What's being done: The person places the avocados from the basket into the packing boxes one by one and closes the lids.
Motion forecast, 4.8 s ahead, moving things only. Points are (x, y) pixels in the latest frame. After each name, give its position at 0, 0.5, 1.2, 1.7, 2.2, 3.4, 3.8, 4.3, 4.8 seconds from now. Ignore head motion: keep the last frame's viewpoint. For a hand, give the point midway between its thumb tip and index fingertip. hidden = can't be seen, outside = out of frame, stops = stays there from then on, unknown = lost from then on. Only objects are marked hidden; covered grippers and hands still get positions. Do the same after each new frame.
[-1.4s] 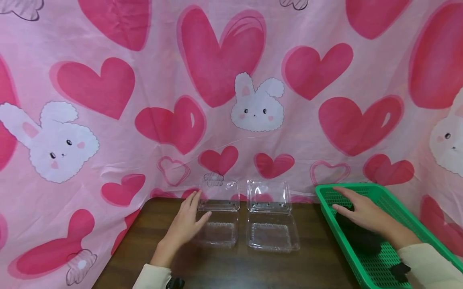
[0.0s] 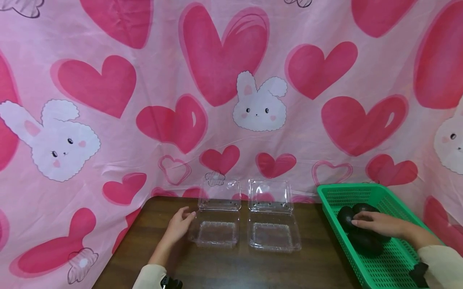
dark avocado: (366, 243) (366, 243) (366, 243) (366, 243) (362, 240) (361, 237) (359, 235) (359, 231) (359, 225)
left hand: (190, 212) (191, 218) (194, 223) stops
right hand: (357, 223) (358, 229) (360, 235) (358, 239) (357, 242) (355, 239) (355, 236) (359, 232) (358, 225)

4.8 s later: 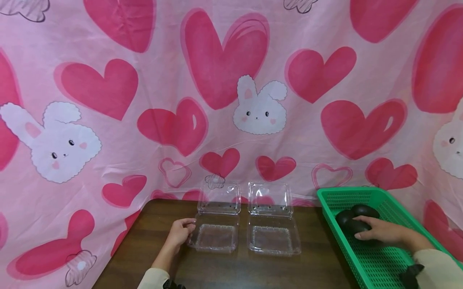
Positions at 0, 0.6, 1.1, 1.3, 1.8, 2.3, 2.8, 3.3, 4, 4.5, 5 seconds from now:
dark avocado: (360, 228) (356, 216) (351, 203) (346, 199) (330, 198) (315, 198) (297, 201) (282, 203) (257, 211) (244, 215) (233, 219)
right hand: (359, 229) (355, 215) (349, 203) (344, 199) (326, 198) (310, 198) (293, 201) (276, 203) (251, 213) (239, 214) (228, 218)

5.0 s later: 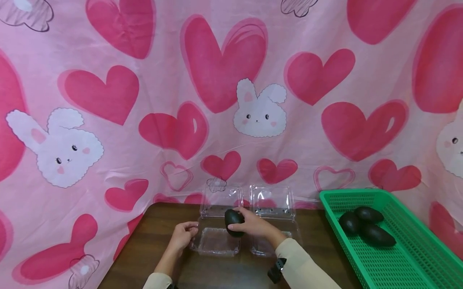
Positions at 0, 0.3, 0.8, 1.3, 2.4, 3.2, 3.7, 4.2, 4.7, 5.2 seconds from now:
dark avocado: (234, 222) (228, 224) (219, 229) (215, 232) (212, 234) (207, 235) stops
right hand: (230, 221) (224, 224) (215, 229) (212, 232) (212, 234) (215, 229) (221, 223) (230, 214) (245, 208) (267, 205)

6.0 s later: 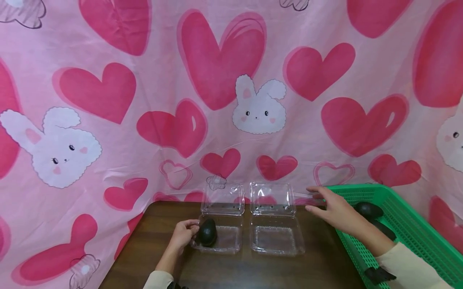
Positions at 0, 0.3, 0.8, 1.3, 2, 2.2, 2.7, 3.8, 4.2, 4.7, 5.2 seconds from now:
dark avocado: (383, 231) (383, 231) (383, 231) (383, 231) (383, 231) (383, 231) (383, 231) (374, 227) stops
right hand: (306, 200) (323, 196) (343, 200) (359, 205) (369, 216) (370, 219) (372, 225) (370, 231) (369, 231) (370, 230) (372, 229)

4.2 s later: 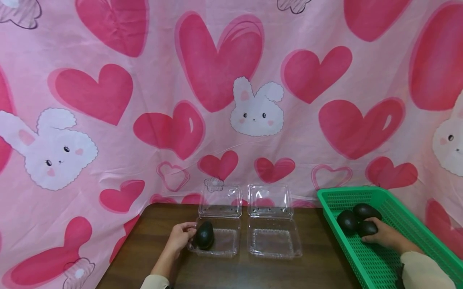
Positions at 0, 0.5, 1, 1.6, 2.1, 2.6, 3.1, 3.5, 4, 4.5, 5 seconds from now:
dark avocado: (371, 230) (370, 229) (372, 228) (372, 223) (369, 219) (358, 211) (343, 205) (325, 207) (300, 212) (281, 216) (261, 218)
right hand: (367, 233) (368, 233) (370, 231) (372, 224) (368, 219) (357, 210) (340, 206) (321, 209) (295, 212) (275, 218) (254, 220)

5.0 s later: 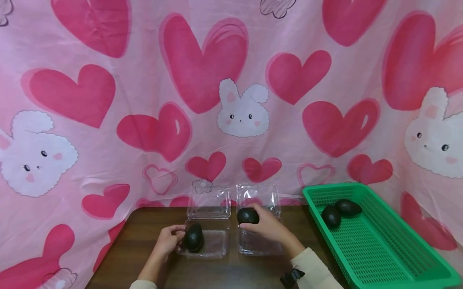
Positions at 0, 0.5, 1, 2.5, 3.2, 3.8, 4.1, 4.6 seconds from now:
dark avocado: (249, 217) (234, 218) (224, 221) (212, 234) stops
right hand: (243, 220) (229, 221) (219, 220) (207, 230) (207, 230) (211, 222) (214, 217) (222, 206)

